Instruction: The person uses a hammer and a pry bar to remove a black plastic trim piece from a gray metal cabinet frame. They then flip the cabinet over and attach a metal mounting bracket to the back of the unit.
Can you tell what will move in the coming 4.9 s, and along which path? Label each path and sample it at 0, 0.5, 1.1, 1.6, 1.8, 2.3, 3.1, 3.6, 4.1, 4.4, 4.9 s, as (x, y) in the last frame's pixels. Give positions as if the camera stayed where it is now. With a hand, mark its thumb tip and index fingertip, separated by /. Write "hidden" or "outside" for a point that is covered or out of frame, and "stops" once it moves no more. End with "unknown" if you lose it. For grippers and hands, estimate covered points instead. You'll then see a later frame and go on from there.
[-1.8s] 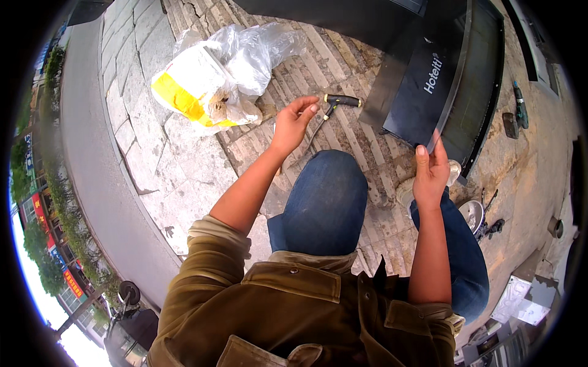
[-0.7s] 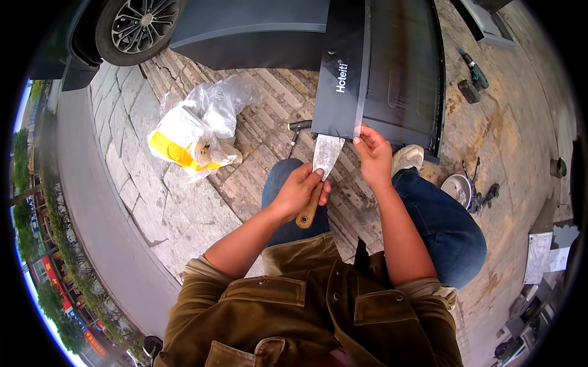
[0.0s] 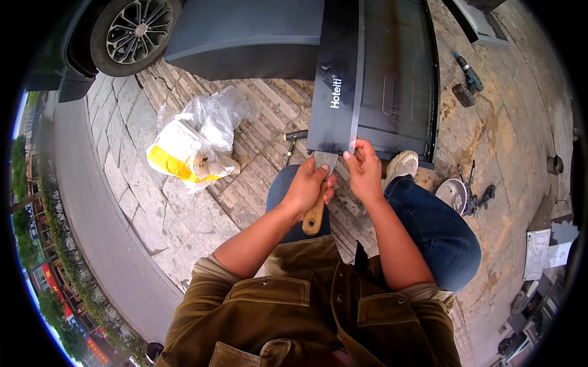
wooden-handled putty knife: (320, 188) (319, 187) (324, 186) (319, 195) (319, 194) (319, 194) (321, 194) (316, 193) (309, 203) (318, 197) (317, 196)
left hand: (328, 166)/(332, 166) (328, 166)/(331, 164) (332, 164)/(334, 161) (328, 171)/(331, 168) (328, 170)/(331, 165) (329, 167)/(331, 165) (332, 166)/(329, 164) (329, 170)/(331, 166) (316, 183)/(321, 178) (325, 178)/(328, 170) (326, 171)/(328, 164)
right hand: (345, 153)/(349, 146) (339, 156)/(350, 149) (341, 155)/(352, 152) (340, 153)/(350, 150) (339, 153)/(349, 149) (341, 156)/(349, 153) (339, 161)/(352, 160) (343, 152)/(351, 152) (346, 150)/(353, 151) (345, 151)/(351, 150) (337, 153)/(352, 138)

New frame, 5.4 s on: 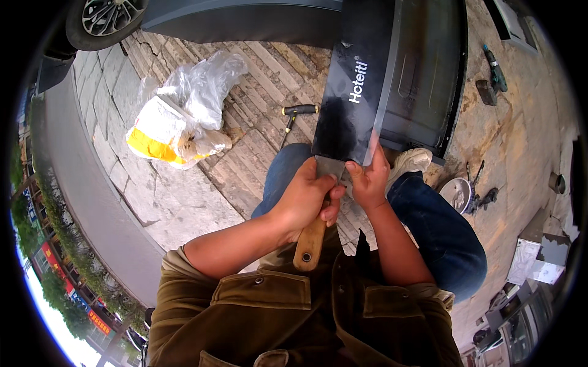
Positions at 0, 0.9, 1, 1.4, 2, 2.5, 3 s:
wooden-handled putty knife: (320, 209) (322, 215) (318, 213) (245, 163) (260, 152) stops
black Hoteiti trim panel: (359, 70) (356, 71) (358, 68) (364, 64) (362, 60) (367, 51) (376, 53)
left hand: (335, 178)/(337, 171) (337, 182)/(334, 176) (333, 186)/(335, 177) (252, 153)/(250, 149) (261, 147)/(255, 140) stops
right hand: (344, 161)/(369, 128) (346, 161)/(368, 128) (347, 158)/(368, 126) (376, 132)/(375, 150) (394, 136)/(385, 141) (407, 136)/(396, 138) (411, 140)/(399, 136)

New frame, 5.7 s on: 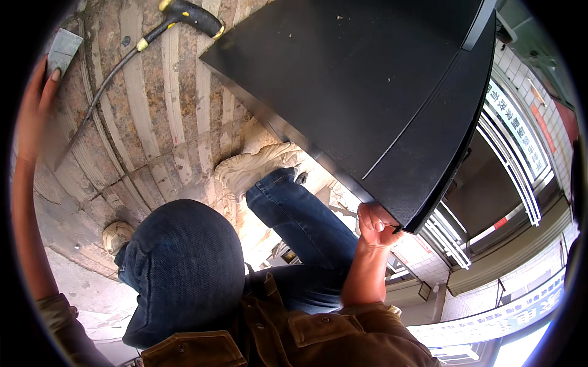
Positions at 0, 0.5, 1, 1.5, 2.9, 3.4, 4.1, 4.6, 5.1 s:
wooden-handled putty knife: hidden (61, 80) (66, 60) (60, 76) (60, 76) (60, 76) (60, 76) (60, 76) hidden
black Hoteiti trim panel: (457, 147) (457, 124) (450, 114) (456, 118) (448, 123) (448, 123) (448, 123) (448, 123) (435, 117)
right hand: (411, 210)/(401, 192) (402, 200)/(382, 191) (383, 173)/(366, 184) (373, 195)/(385, 146) (318, 197)/(328, 159) (310, 201)/(324, 164) (321, 237)/(329, 213) (330, 172)/(359, 136) (326, 166)/(362, 136)

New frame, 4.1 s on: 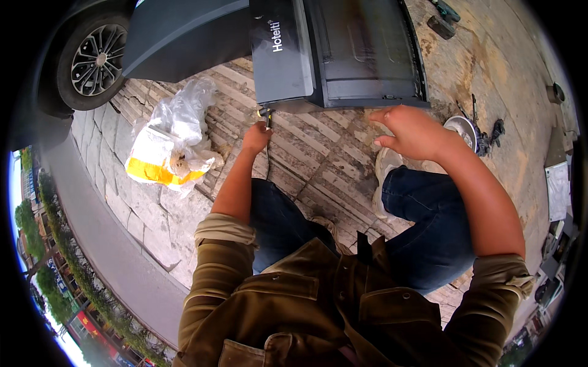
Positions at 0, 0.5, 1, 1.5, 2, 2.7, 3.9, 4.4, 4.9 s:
black Hoteiti trim panel: (277, 32) (277, 32) (279, 40) (278, 33) (279, 34) (275, 31) (271, 23) stops
left hand: (272, 132)/(264, 124) (262, 98)/(241, 73) (278, 89)/(254, 65) (271, 85)/(252, 62) unknown
right hand: (380, 143)/(373, 121) (315, 104)/(317, 74) (310, 104)/(309, 76) (304, 70)/(307, 71) (297, 65)/(316, 78) (300, 65)/(312, 80) (322, 110)/(317, 103) (318, 119)/(312, 107) (321, 122)/(310, 113)

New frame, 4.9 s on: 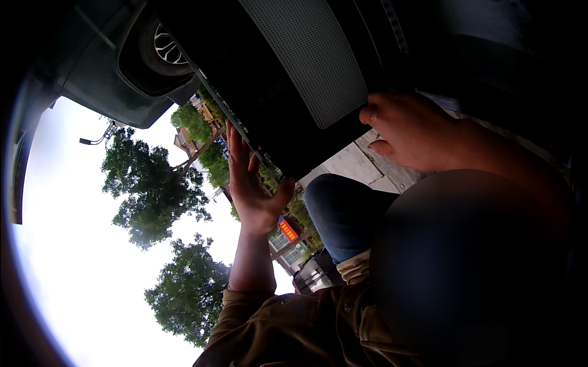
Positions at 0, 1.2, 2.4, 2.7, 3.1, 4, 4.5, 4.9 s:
pry bar with black and yellow T-handle: (386, 86) (386, 86) (386, 86) (386, 86) (386, 86) (386, 86) (317, 83) (290, 238)
black Hoteiti trim panel: (216, 101) (206, 110) (253, 77) (246, 79) (248, 87) (228, 115) (192, 158) (192, 158)
left hand: (286, 180)/(234, 127) (289, 183)/(231, 131) (285, 172)/(266, 102) (301, 167)/(282, 102) (307, 168)/(278, 112) (381, 85)/(378, 79) (325, 84)/(324, 81) (296, 237)/(293, 243)
right hand: (381, 150)/(375, 125) (358, 152)/(345, 132) (314, 184)/(291, 115) (317, 173)/(314, 121) (328, 171)/(317, 135) (321, 174)/(317, 134) (274, 225)/(242, 218) (292, 280)/(298, 265)

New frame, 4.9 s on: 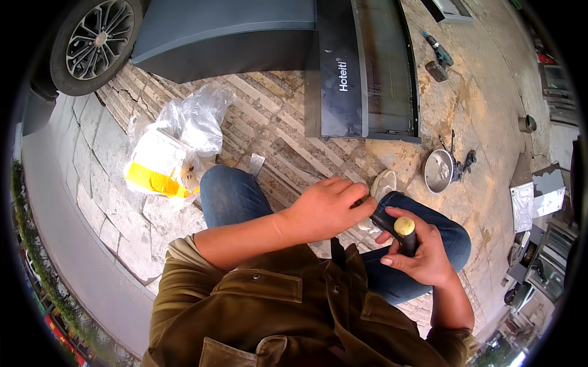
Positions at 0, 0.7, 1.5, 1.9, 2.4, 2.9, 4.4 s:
pry bar with black and yellow T-handle: (360, 204) (379, 215) (375, 210) (387, 205) (384, 202) (372, 203) (382, 195)
black Hoteiti trim panel: (342, 63) (342, 63) (343, 63) (339, 61) (333, 59) (330, 59) (323, 54)
left hand: (353, 212)/(367, 204) (342, 180)/(345, 177) (332, 146)/(314, 105) (339, 146)/(314, 105) (343, 153)/(317, 100) (336, 150)/(317, 100) (346, 161)/(322, 96)
right hand: (383, 264)/(387, 215) (389, 281)/(401, 260) (383, 285)/(397, 262) (409, 280)/(423, 251) (403, 283)/(415, 253) (382, 280)/(394, 259) (404, 272)/(414, 242)

